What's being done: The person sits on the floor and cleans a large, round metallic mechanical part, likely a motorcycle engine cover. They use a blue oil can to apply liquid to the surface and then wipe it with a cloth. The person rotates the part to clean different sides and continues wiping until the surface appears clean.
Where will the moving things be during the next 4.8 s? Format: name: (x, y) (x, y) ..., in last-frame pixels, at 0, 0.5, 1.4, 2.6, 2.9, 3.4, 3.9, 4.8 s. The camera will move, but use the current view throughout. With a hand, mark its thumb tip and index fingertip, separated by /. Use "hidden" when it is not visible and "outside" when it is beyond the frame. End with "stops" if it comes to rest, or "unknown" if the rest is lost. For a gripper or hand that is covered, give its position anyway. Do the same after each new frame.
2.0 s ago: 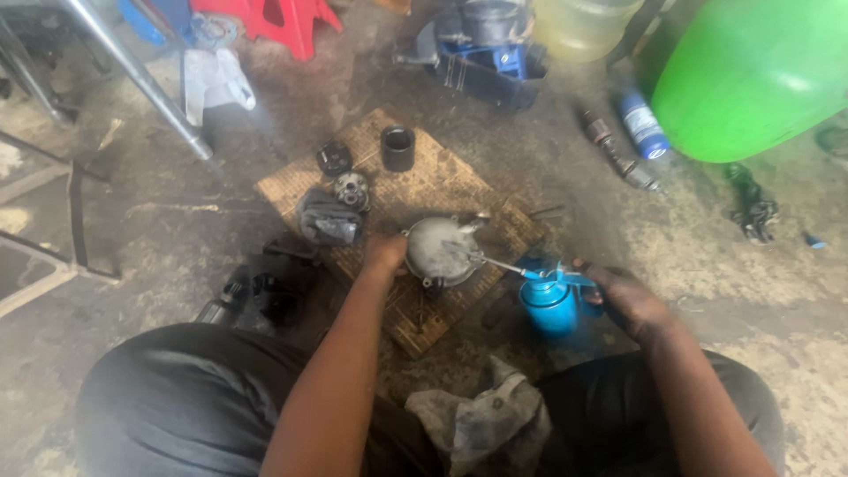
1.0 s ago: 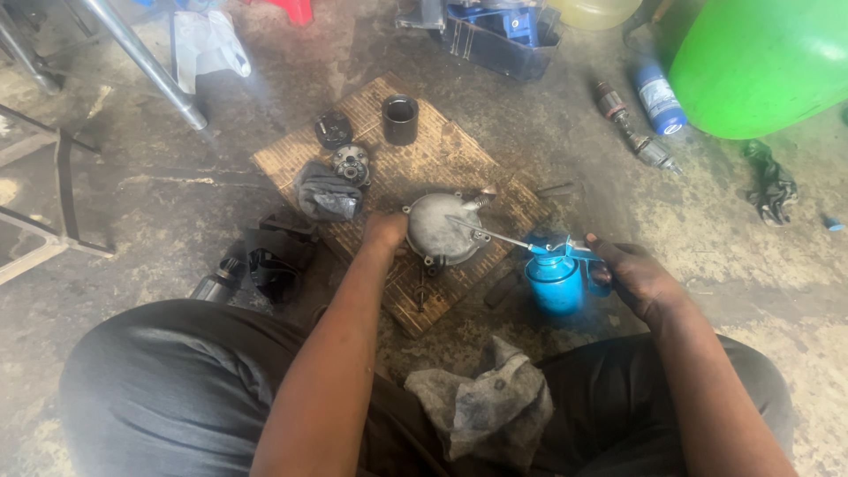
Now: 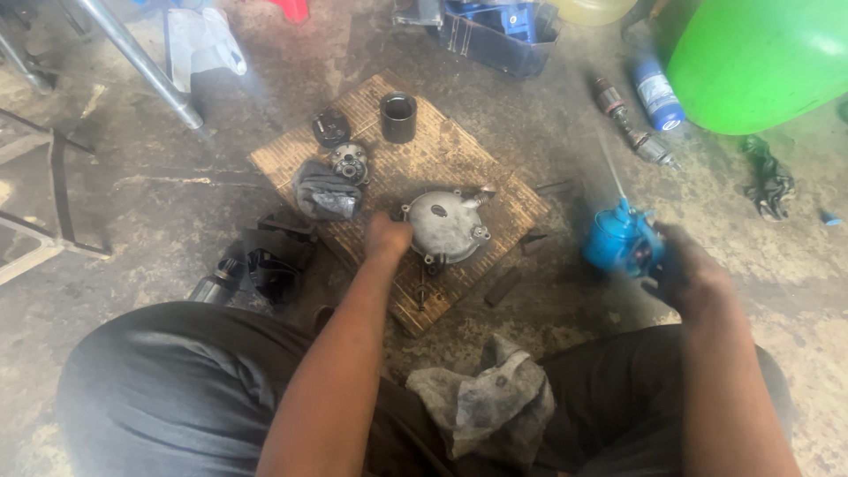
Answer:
blue oil can: (617, 240) (600, 248) stops
round metal engine cover: (444, 225) (449, 237) (486, 224) (501, 219) (498, 216) (483, 222) (474, 232) (466, 230)
left hand: (403, 228)/(393, 222) (406, 235)/(395, 232) (432, 249)/(447, 239) (420, 228)/(422, 220) (425, 205)/(407, 177) (394, 212)/(379, 198) (436, 225)/(436, 206) (430, 226)/(429, 204)
right hand: (653, 224)/(646, 243) (574, 243)/(583, 200) (492, 260)/(517, 264) (511, 251)/(524, 257) (507, 247)/(519, 254) (492, 259)/(498, 256) (490, 253)/(496, 236) (463, 274)/(471, 231)

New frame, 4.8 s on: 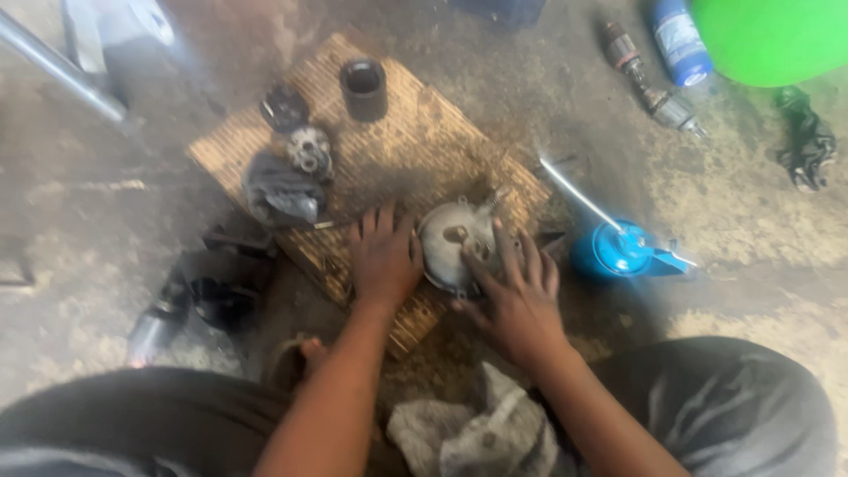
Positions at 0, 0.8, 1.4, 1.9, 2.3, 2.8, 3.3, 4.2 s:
right hand: (455, 307)/(464, 251) (453, 295)/(455, 246) (457, 277)/(467, 226) (461, 286)/(478, 230) (448, 305)/(467, 245) (441, 273)/(456, 220) (441, 269)/(457, 217) (466, 256)/(484, 213)

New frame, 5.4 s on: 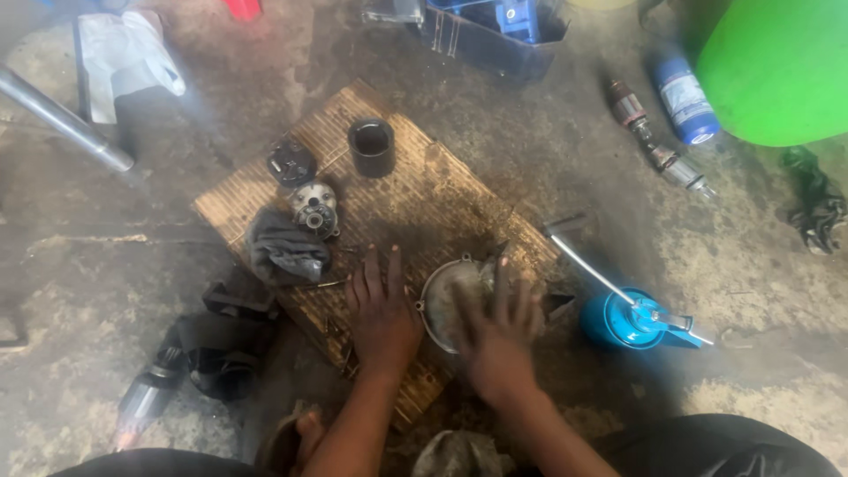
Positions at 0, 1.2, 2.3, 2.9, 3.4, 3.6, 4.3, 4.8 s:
left hand: (402, 294)/(390, 248) (412, 284)/(390, 249) (414, 287)/(387, 246) (416, 286)/(390, 246) (417, 282)/(395, 243) (414, 284)/(402, 264) (415, 288)/(398, 277) (413, 292)/(398, 273)
right hand: (453, 331)/(457, 283) (470, 381)/(484, 333) (491, 340)/(500, 308) (450, 356)/(459, 302) (477, 330)/(487, 291) (529, 293)/(550, 260) (463, 308)/(496, 264) (474, 296)/(504, 260)

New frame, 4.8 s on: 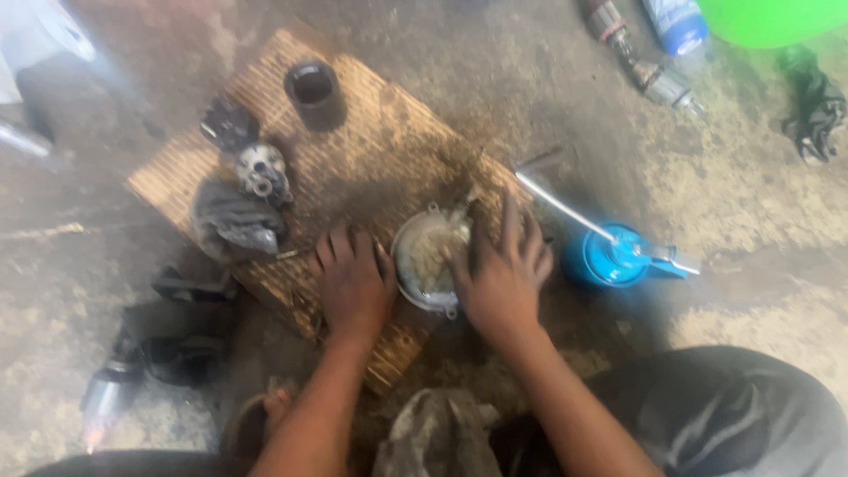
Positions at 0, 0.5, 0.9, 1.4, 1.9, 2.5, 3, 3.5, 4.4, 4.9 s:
right hand: (446, 254)/(478, 213) (449, 268)/(483, 223) (461, 266)/(465, 228) (445, 284)/(449, 235) (417, 313)/(428, 252) (587, 272)/(521, 266) (569, 267)/(527, 270) (553, 263)/(524, 257) (568, 266)/(566, 241) (483, 297)/(498, 271)

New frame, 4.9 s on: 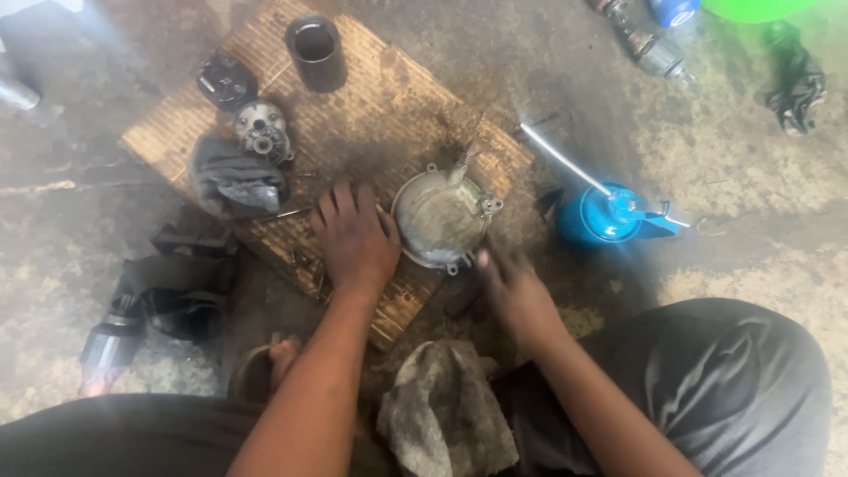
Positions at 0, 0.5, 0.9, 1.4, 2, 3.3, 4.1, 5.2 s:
right hand: (480, 256)/(493, 233) (492, 240)/(478, 273) (501, 232)/(487, 269) (500, 265)/(494, 235) (496, 270)/(486, 242) (483, 284)/(495, 241) (476, 300)/(474, 246) (486, 284)/(471, 254)

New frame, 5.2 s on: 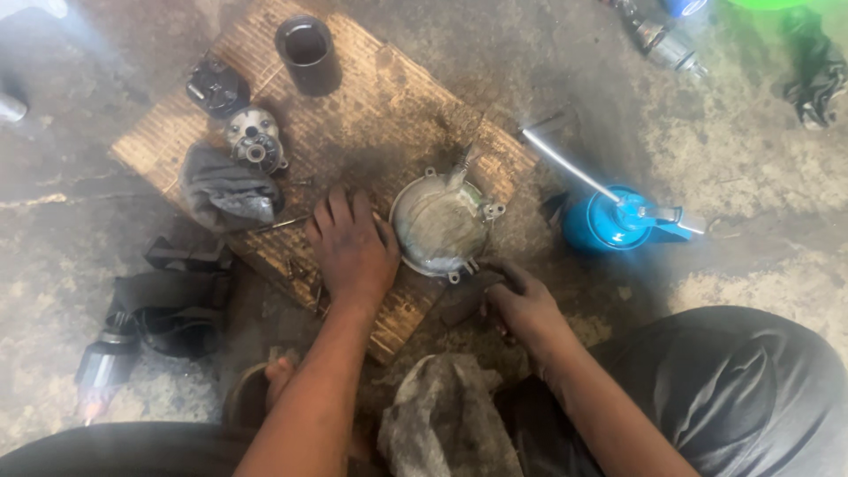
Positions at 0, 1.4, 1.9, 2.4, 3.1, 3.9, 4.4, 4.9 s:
right hand: (491, 295)/(475, 263) (457, 256)/(474, 206) (417, 247)/(435, 189) (485, 236)/(484, 216) (478, 222)/(481, 199) (464, 232)/(474, 201) (411, 268)/(427, 207) (585, 251)/(522, 225)

